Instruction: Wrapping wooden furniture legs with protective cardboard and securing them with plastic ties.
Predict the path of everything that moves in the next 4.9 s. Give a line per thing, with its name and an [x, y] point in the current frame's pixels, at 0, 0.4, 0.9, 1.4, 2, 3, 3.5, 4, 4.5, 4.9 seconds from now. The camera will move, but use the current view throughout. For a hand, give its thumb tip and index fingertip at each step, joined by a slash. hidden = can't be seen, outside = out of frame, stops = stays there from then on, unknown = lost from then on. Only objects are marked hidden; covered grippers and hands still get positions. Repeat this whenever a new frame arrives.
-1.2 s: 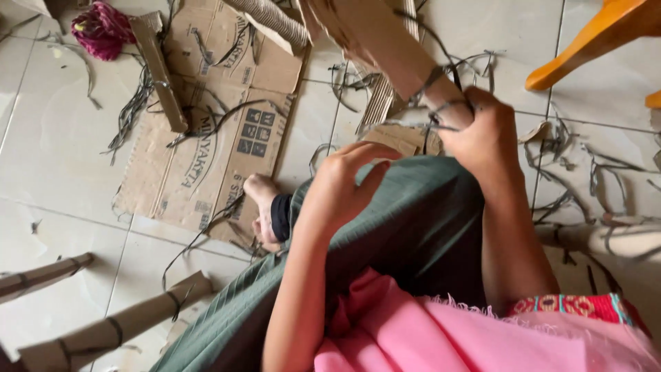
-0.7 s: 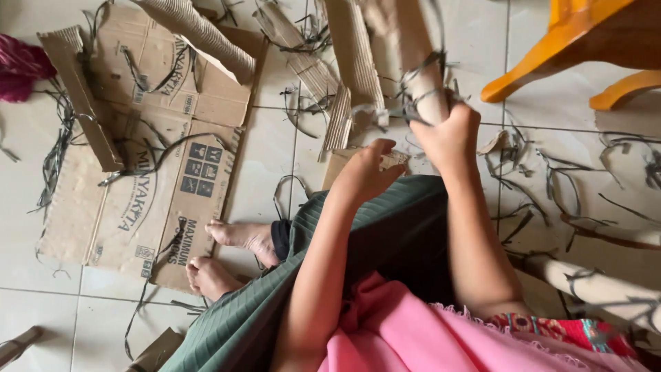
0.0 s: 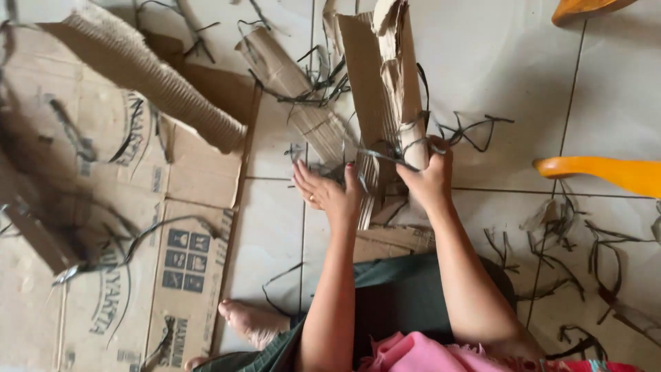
bundle of corrugated cardboard strips: [401, 83] [413, 100] [434, 104] [470, 108] [554, 104] [458, 184] [453, 196] [458, 180] [467, 183] [435, 171]
orange wooden cabinet: [620, 155] [620, 155] [620, 155] [620, 155] [620, 155] [620, 155] [620, 155] outside outside outside
left hand: [352, 169]/[302, 161] [402, 137]/[382, 112] [420, 142]/[406, 123] [437, 183]/[415, 157] [516, 263]/[495, 217] [503, 339]/[488, 288] [451, 213]/[454, 197] [466, 220]/[483, 210] [476, 224]/[498, 214] [482, 211]/[505, 177]
right hand: [399, 162]/[422, 143] [413, 155]/[430, 142] [424, 142]/[460, 127] [451, 192]/[499, 177] [550, 309]/[631, 313] [503, 354]/[547, 342] [507, 232]/[550, 212] [569, 142]/[587, 139] [555, 149]/[570, 142] [519, 152]/[529, 145]

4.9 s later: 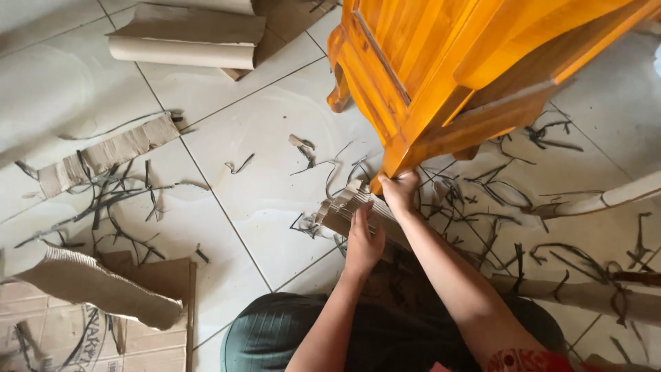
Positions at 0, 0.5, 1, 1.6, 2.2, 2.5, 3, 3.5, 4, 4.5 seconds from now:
bundle of corrugated cardboard strips: [367, 217] [367, 217] [367, 217] [372, 255] [375, 297] stops
orange wooden cabinet: [460, 72] [452, 86] [436, 131] [430, 171] stops
pale cardboard strip: hidden hidden hidden [370, 240] [375, 217] [360, 225] [364, 235] [378, 237] [380, 263] [383, 236]
left hand: [379, 226]/[372, 200] [367, 231]/[360, 188] [370, 246]/[351, 213] [350, 273]/[348, 257] [382, 254]/[372, 232] [368, 243]/[360, 227] [391, 281]/[356, 233] [368, 275]/[379, 260] [366, 275]/[368, 255] [368, 245]/[370, 238]
right hand: [384, 179]/[385, 172] [358, 189]/[362, 188] [357, 225]/[378, 195] [390, 251]/[393, 245] [386, 245]/[405, 253] [379, 247]/[398, 252] [383, 248]/[393, 215] [379, 263]/[395, 215] [397, 271]/[398, 247] [384, 243]/[383, 234]

